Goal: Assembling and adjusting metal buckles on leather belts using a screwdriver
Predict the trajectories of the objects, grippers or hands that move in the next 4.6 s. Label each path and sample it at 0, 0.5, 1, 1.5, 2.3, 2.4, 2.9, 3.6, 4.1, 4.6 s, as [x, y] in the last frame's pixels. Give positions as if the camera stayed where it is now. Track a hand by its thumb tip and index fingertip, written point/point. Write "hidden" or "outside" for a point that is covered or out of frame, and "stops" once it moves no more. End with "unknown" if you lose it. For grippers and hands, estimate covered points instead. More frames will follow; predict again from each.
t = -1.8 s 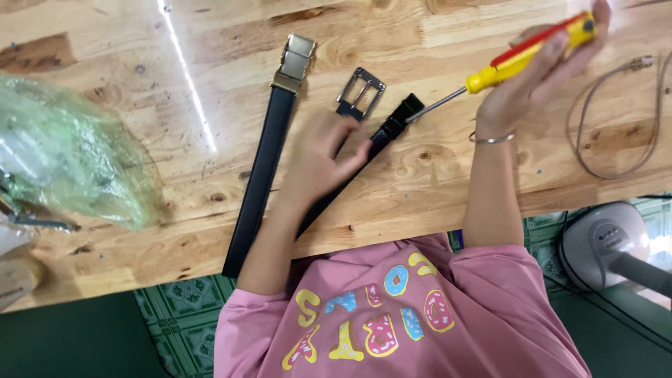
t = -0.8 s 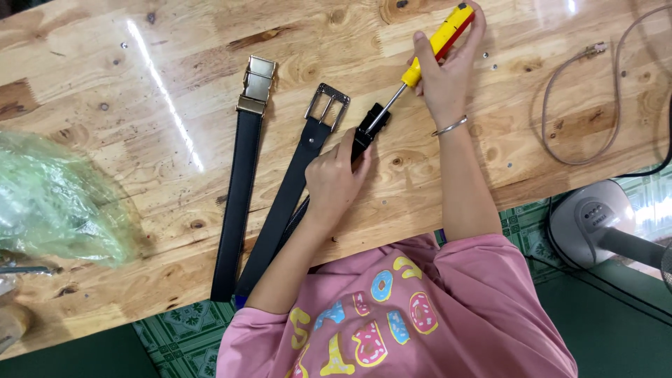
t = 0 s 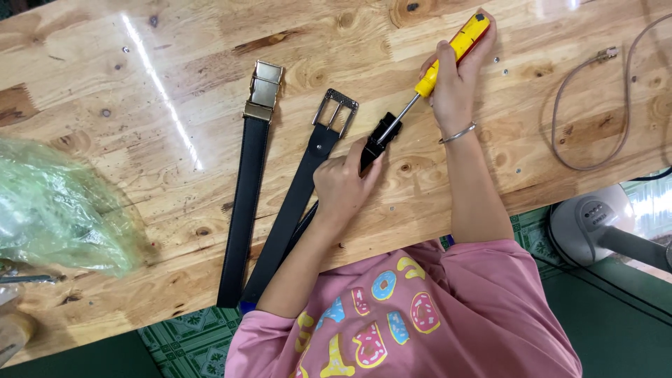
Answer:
yellow and red screwdriver: [437, 72] [437, 72] [452, 73] [443, 72] [440, 71] [439, 71] [431, 74] [479, 65] stops
left hand: [380, 154]/[366, 140] [380, 152]/[367, 140] [381, 154]/[366, 141] [383, 154]/[366, 142] [373, 164]/[375, 146] [375, 162]/[374, 146] [375, 161]/[369, 153] [388, 167]/[378, 149] [377, 160]/[381, 144] [382, 181]/[378, 143]
right hand: [445, 45]/[476, 13] [443, 46]/[475, 13] [455, 43]/[508, 8] [459, 37]/[483, 11] [465, 31]/[483, 10] [462, 31]/[481, 10] [453, 34]/[467, 17] [509, 36]/[479, 53] [506, 34]/[481, 54] [511, 29]/[485, 48]

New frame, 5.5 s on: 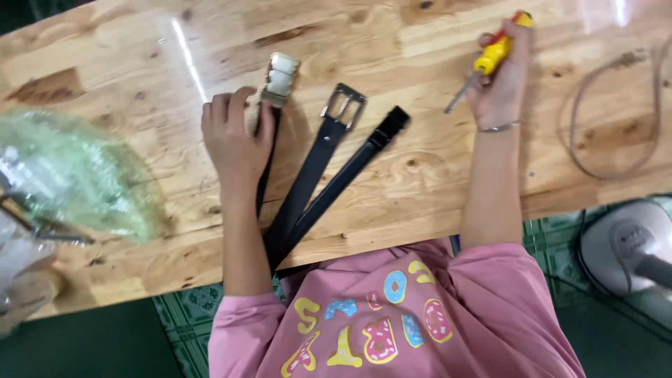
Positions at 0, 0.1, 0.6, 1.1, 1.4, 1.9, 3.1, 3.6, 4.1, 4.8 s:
yellow and red screwdriver: [491, 58] [492, 56] [489, 54] [459, 31] [406, 39] [398, 32] stops
left hand: [267, 103]/[256, 91] [287, 109]/[251, 85] [291, 111]/[260, 105] [294, 113]/[263, 110] [294, 114]/[262, 109] [290, 113]/[262, 108] [298, 103]/[265, 98] [302, 105]/[270, 97] [300, 106]/[274, 103] [298, 101]/[286, 91]
right hand: [504, 21]/[508, 30] [503, 23]/[505, 33] [504, 20]/[505, 25] [479, 24]/[513, 20] [409, 69]/[427, 40] [477, 66]/[528, 19] outside outside outside [414, 172]/[364, 141]

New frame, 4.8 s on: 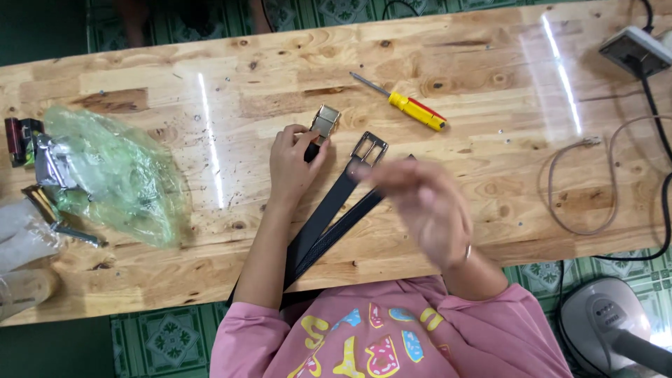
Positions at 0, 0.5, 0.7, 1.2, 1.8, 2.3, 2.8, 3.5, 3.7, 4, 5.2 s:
yellow and red screwdriver: [405, 104] [405, 104] [405, 104] [405, 104] [405, 104] [405, 103] [405, 103] [395, 112] [383, 121] stops
left hand: [327, 141]/[318, 133] [329, 147]/[308, 127] [329, 146]/[311, 128] [319, 140]/[304, 123] [303, 139]/[307, 136] [290, 137]/[297, 146] [284, 134]/[297, 130] [295, 136]/[306, 146] [296, 137]/[307, 147] [358, 219]/[366, 210] [401, 305]/[370, 279]
right hand: [432, 184]/[396, 160] [426, 117]/[423, 116] [427, 122]/[428, 119] [429, 121]/[441, 108] [417, 126]/[441, 104] [411, 126]/[426, 111] [411, 126]/[425, 105] [402, 134]/[413, 114] [396, 141]/[402, 118] stops

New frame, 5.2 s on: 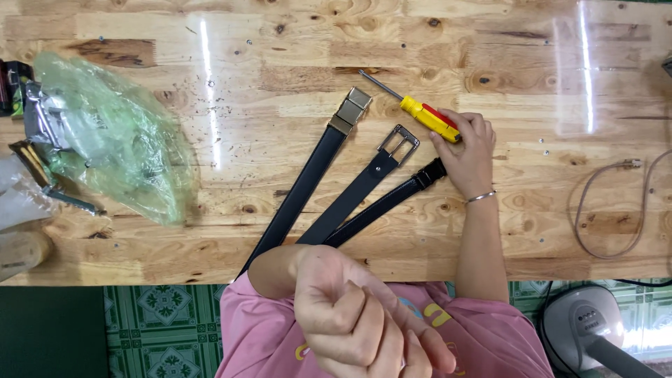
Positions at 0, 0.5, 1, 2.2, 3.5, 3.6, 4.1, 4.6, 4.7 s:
yellow and red screwdriver: [417, 110] [418, 107] [418, 107] [417, 106] [414, 109] [415, 107] [418, 110] [437, 99] [451, 89]
left hand: [453, 362]/[414, 319] [461, 350]/[420, 311] [473, 367]/[429, 325] outside/[446, 349] [351, 135]/[338, 110] [349, 137]/[341, 113] [343, 134]/[337, 115] [346, 138]/[324, 119] [345, 140]/[323, 117]
right hand: [432, 134]/[440, 112] [430, 133]/[439, 111] [432, 133]/[441, 111] [433, 132]/[443, 107] [430, 135]/[441, 109] [427, 133]/[440, 111] [426, 137]/[438, 124] [463, 112]/[452, 120] [476, 108]/[462, 116]

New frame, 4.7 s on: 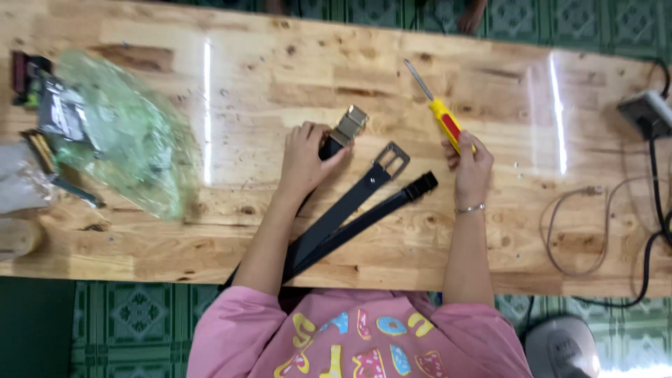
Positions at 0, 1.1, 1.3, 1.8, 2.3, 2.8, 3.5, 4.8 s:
yellow and red screwdriver: [442, 114] [458, 135] [449, 149] [467, 146] [468, 167] [465, 144] [450, 122] [423, 135]
black belt with gold plate buckle: [330, 149] [326, 152] [326, 152] [326, 152] [326, 152] [326, 152] [326, 152] [329, 130]
left hand: [348, 151]/[329, 130] outside outside [381, 316]/[391, 306] [352, 282]/[354, 272] [350, 274]/[358, 267] [347, 277]/[359, 281] [348, 128]/[333, 112]
right hand: [463, 132]/[451, 138] [475, 156]/[469, 149] [466, 168]/[460, 160] [481, 170]/[471, 162] [483, 178]/[472, 173] [486, 166]/[473, 159] [465, 134]/[451, 126] [452, 142]/[448, 133]

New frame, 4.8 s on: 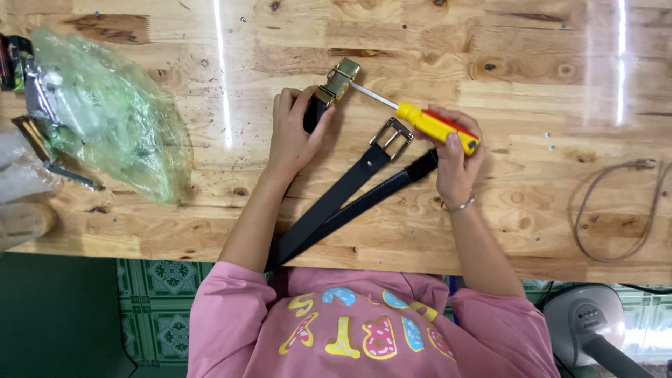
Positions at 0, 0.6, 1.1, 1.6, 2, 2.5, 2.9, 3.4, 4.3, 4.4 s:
yellow and red screwdriver: [420, 119] [412, 123] [409, 130] [402, 132] [401, 130] [401, 129] [401, 132] [461, 106] [469, 135] [482, 131]
left hand: [333, 111]/[316, 91] [337, 111]/[318, 86] [338, 110]/[319, 86] [339, 109]/[321, 86] [339, 109]/[319, 85] [338, 110]/[319, 88] [339, 113]/[320, 90] [342, 110]/[327, 83] [382, 174]/[371, 145] [383, 172]/[374, 144]
right hand: [455, 129]/[452, 116] [454, 129]/[438, 120] [419, 146]/[424, 120] [402, 144]/[409, 122] [401, 138]/[407, 121] [401, 136]/[408, 121] [402, 139]/[409, 123] [453, 114]/[473, 99] [507, 149]/[509, 126] [528, 131]/[519, 116]

